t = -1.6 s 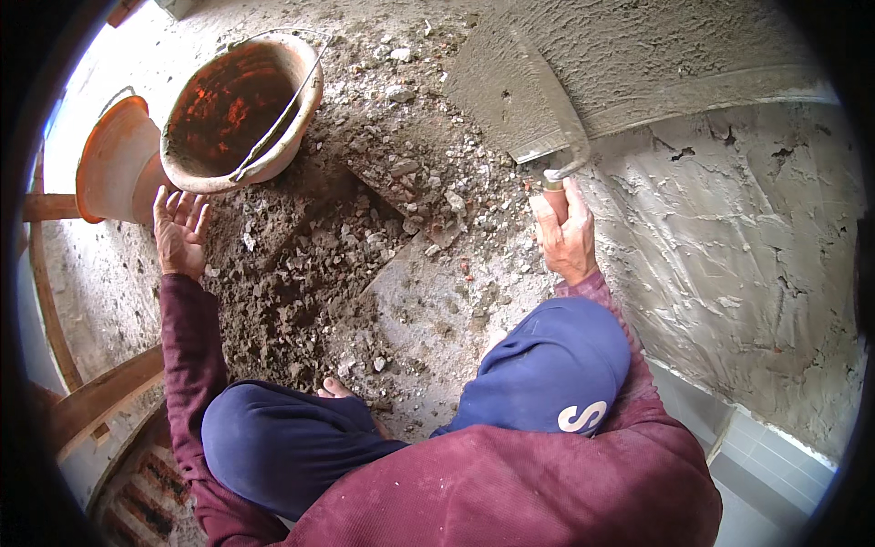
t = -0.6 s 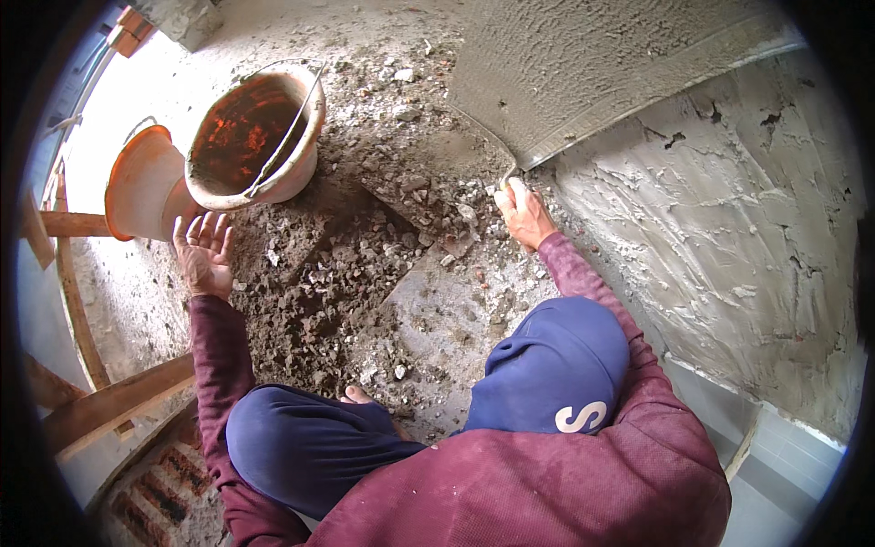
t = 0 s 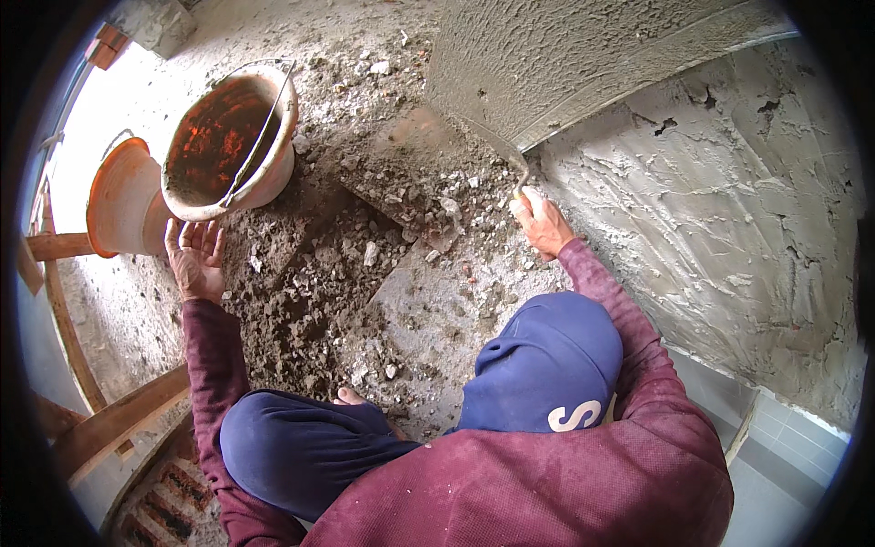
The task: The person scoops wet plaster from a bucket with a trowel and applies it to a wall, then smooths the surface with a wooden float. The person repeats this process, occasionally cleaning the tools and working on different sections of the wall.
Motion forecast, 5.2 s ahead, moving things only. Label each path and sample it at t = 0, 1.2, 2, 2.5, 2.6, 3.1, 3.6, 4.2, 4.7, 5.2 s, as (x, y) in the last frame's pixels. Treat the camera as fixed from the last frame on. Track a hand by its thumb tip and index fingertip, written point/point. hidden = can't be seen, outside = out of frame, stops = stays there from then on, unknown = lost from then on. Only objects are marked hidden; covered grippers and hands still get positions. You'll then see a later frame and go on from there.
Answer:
metal trowel with wooden handle: (503, 150) (471, 169) (477, 137) (445, 140) (447, 155) (483, 189) (522, 218) (541, 231) (539, 221) (516, 214)
right hand: (513, 203)/(518, 202) (488, 222)/(492, 217) (518, 200)/(514, 169) (464, 205)/(469, 188) (471, 208)/(470, 193) (527, 248)/(520, 229) (560, 292)/(559, 259) (566, 298)/(567, 276) (567, 297)/(570, 268) (559, 288)/(563, 261)

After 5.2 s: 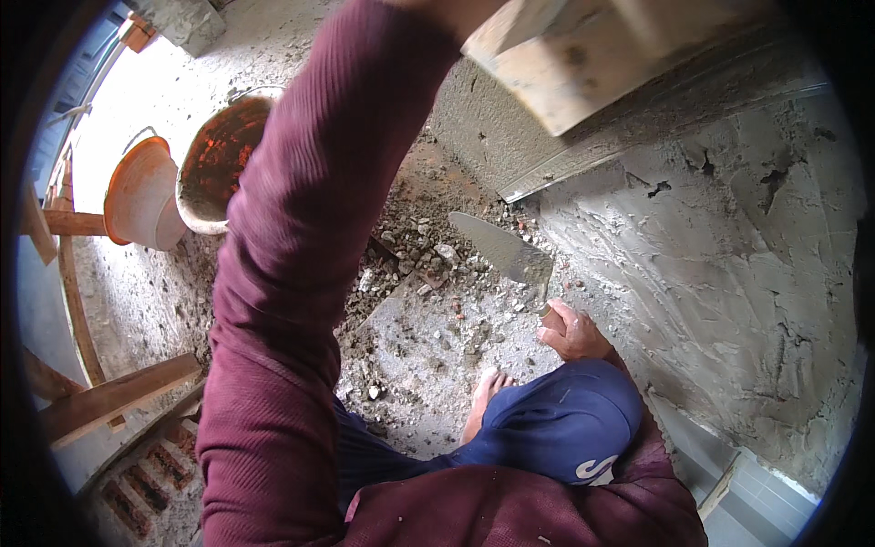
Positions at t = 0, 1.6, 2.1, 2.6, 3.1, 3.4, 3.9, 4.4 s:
metal trowel with wooden handle: (517, 258) (516, 265) (516, 283) (519, 277) (535, 280) (530, 282) (528, 284) (550, 292)
wooden float: (588, 41) (586, 107) (554, 90) (599, 112) (630, 52) (543, 79) (581, 106) (371, 78)
right hand: (548, 336)/(556, 309) (535, 340)/(543, 321) (537, 352)/(540, 327) (536, 351)/(545, 322) (550, 363)/(547, 353) (544, 357)/(545, 339) (537, 362)/(535, 349) (556, 350)/(562, 341)

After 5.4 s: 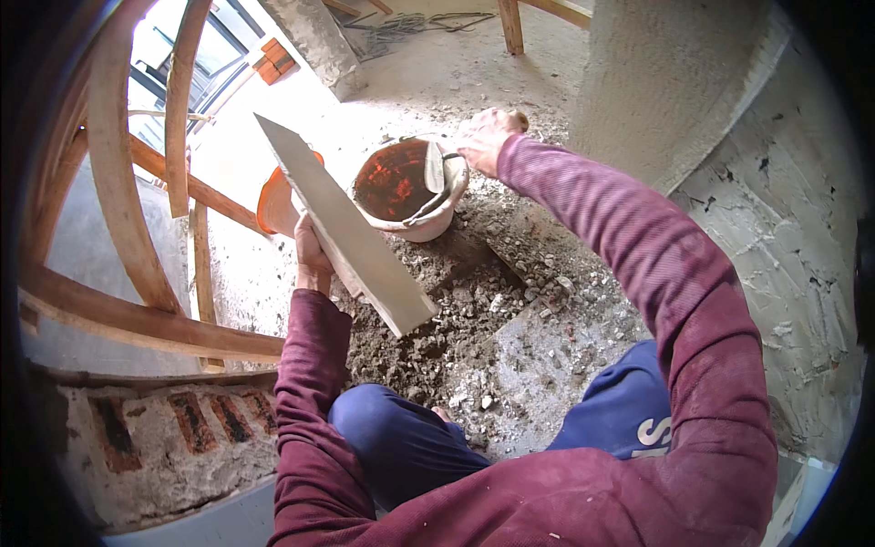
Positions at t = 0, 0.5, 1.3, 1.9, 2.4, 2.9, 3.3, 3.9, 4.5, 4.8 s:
metal trowel with wooden handle: (439, 164) (485, 197) (484, 210) (457, 202) (502, 187) (607, 249) (620, 234) (638, 205) (702, 211) (729, 262)
wooden float: (344, 232) (369, 216) (399, 224) (378, 231) (336, 235) (383, 199) (406, 200) (425, 215) (542, 133) (636, 109)
plaster-coated orange bucket with wire handle: (409, 189) (433, 187) (468, 190) (456, 192) (409, 187) stops
left hand: (315, 207)/(333, 199) (341, 198)/(359, 193) (364, 206)/(385, 202) (344, 226)/(364, 222) (314, 225)/(332, 216) (369, 193)/(383, 192) (402, 202)/(406, 200) (417, 215)/(411, 182) (529, 128)/(515, 130) (637, 53)/(613, 47)
right hand: (483, 150)/(488, 148) (526, 202)/(526, 197) (513, 204)/(511, 199) (506, 219)/(486, 205) (548, 233)/(543, 201) (613, 305)/(626, 286) (622, 295)/(621, 290) (643, 271)/(642, 255) (696, 289)/(685, 273) (712, 329)/(701, 315)

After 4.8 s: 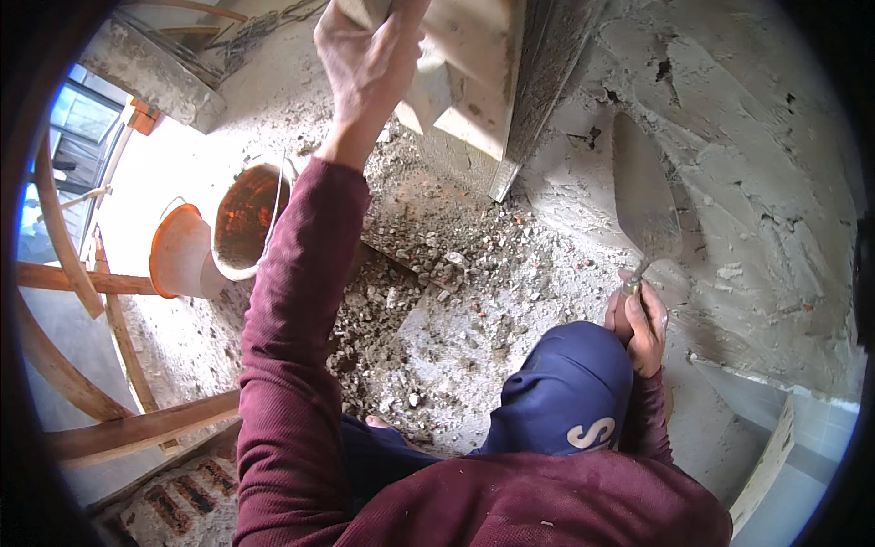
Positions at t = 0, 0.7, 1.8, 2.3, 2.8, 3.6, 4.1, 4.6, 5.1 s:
metal trowel with wooden handle: (647, 208) (687, 257) (667, 255) (649, 245) (624, 239) (656, 277) (669, 296) (703, 310) (557, 259)
wooden float: (451, 55) (504, 101) (487, 122) (468, 143) (491, 139) (496, 119) (500, 180) (522, 100) (373, 157)
left hand: outside (467, 54)/(445, 45) (465, 118)/(447, 110) (453, 107)/(434, 92) (469, 56)/(449, 66) (504, 165)/(499, 157) (465, 183)/(486, 189) (525, 112)/(522, 110) (324, 5)/(316, 15)
right hand: (634, 295)/(621, 276) (658, 340)/(662, 316) (642, 340)/(646, 316) (635, 331)/(632, 310) (619, 319)/(619, 297) (639, 334)/(640, 321) (647, 355)/(648, 344) (646, 361)/(646, 352) (564, 317)/(571, 304)

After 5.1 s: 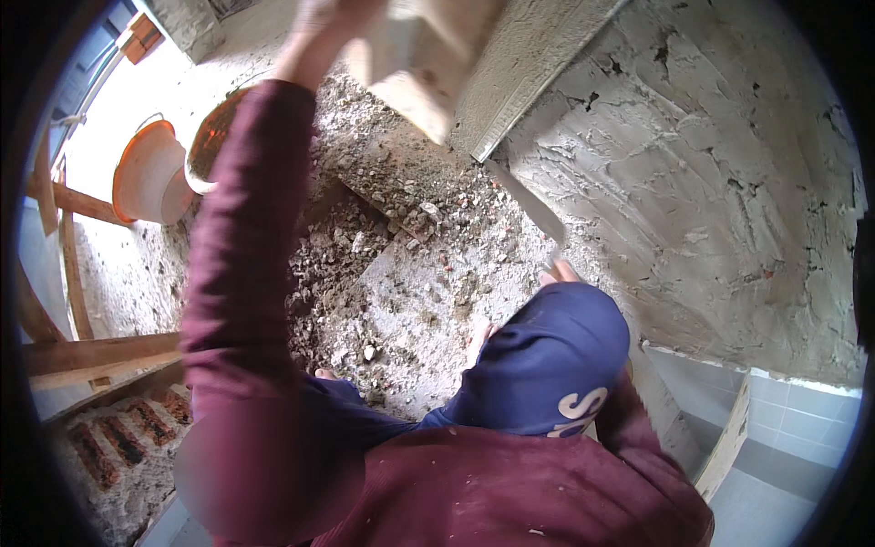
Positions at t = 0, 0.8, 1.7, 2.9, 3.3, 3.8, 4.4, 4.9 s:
metal trowel with wooden handle: (539, 216) (477, 179) (489, 155) (559, 238) (570, 269) (584, 256) (555, 260) (568, 253)
wooden float: (424, 55) (241, 92) (271, 114) (461, 39) (486, 32) (557, 35) (470, 19) outside
left hand: outside (209, 105)/(207, 118) (241, 98)/(240, 115) (455, 76)/(454, 97) (470, 76)/(464, 77) outside (468, 52)/(462, 56) outside
right hand: (541, 271)/(546, 263) (478, 231)/(488, 219) (507, 208)/(505, 211) (558, 303)/(559, 295) (570, 326)/(573, 321) (575, 314)/(574, 309) (565, 293)/(565, 290) (552, 255)/(552, 253)

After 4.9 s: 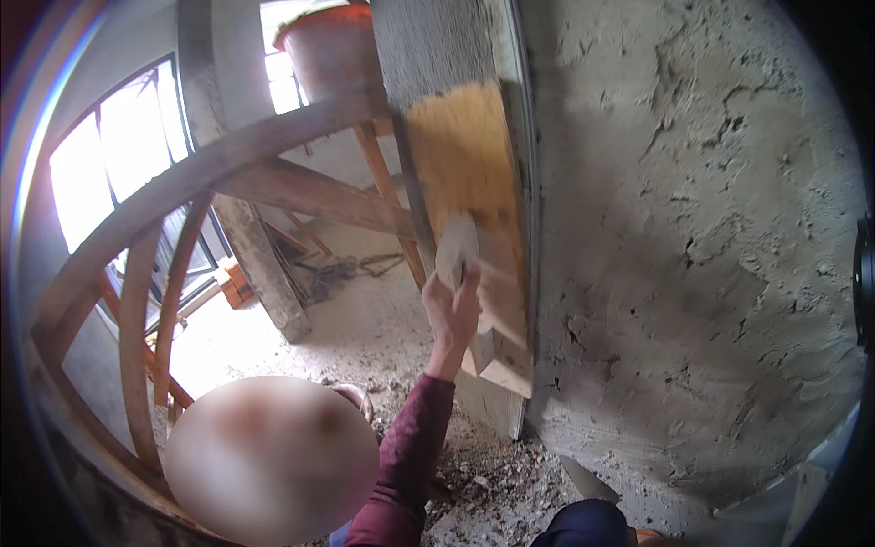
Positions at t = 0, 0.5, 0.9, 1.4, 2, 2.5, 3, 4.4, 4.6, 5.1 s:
metal trowel with wooden handle: (592, 483) (578, 470) (551, 467) (597, 501) (740, 516) (757, 524) (716, 539) hidden hidden outside
wooden float: (472, 239) (441, 226) (313, 359) (320, 424) (448, 436) (230, 89) (175, 268) hidden hidden (117, 301)
plaster-coated orange bucket with wire handle: (350, 401) (350, 401) (350, 401) (350, 401) (350, 401) (350, 401) (350, 401) (350, 401) (333, 418) (300, 441)
left hand: (474, 264)/(470, 272) (436, 251)/(427, 257) (313, 398)/(315, 402) (316, 446)/(313, 443) (388, 387)/(409, 412) (204, 27)/(187, 68) (162, 231)/(168, 218) (329, 465)/(358, 495) (342, 446)/(367, 463) (315, 500)/(306, 497)
right hand: (577, 490)/(579, 488) (581, 509)/(585, 505) (571, 512)/(577, 502) outside/(636, 536) unknown

